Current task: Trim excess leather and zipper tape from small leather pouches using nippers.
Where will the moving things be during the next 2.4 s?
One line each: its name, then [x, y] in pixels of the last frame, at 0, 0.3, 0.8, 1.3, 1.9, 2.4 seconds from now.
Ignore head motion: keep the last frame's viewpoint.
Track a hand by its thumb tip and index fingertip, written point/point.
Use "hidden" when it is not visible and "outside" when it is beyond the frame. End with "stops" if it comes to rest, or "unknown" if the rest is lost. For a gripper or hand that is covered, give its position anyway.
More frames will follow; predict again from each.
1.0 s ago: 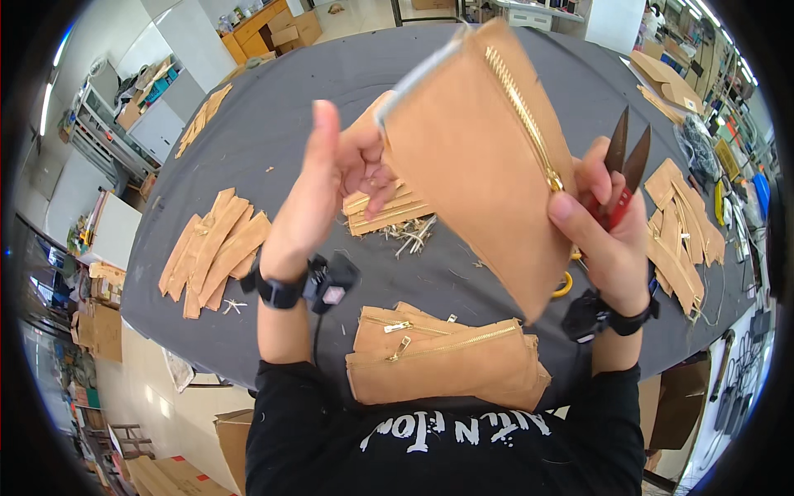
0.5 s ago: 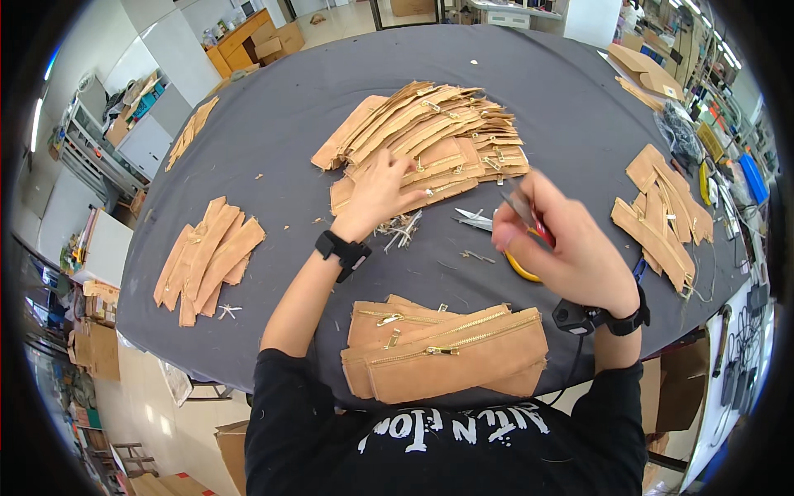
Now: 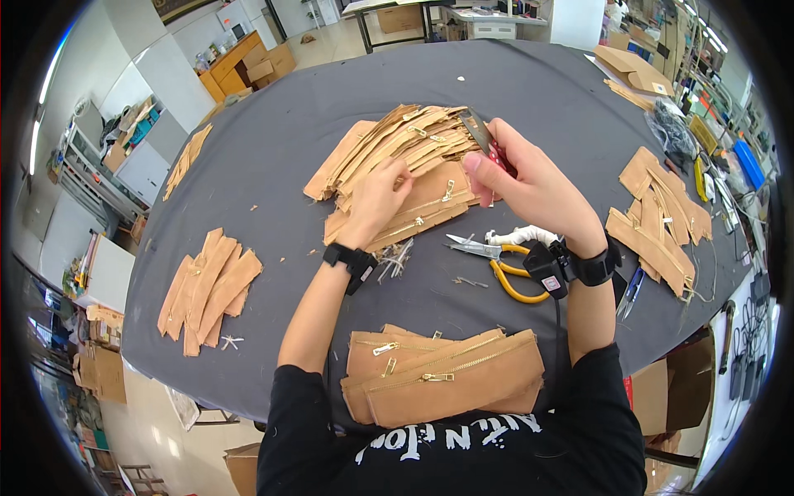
tan leather pouch with gold zipper: [424, 196] [428, 155] [406, 216] [393, 221] stops
red-handled thread snips: [490, 149] [489, 149] [475, 183] [455, 182] [454, 191] [469, 171]
left hand: [413, 182]/[406, 179] [445, 175]/[435, 170] [421, 171]/[416, 157] [403, 172]/[410, 175] stops
right hand: [468, 157]/[481, 159] [442, 156]/[473, 151] [430, 200]/[462, 195] [443, 190]/[458, 204] [447, 197]/[457, 212] [455, 180]/[469, 202]

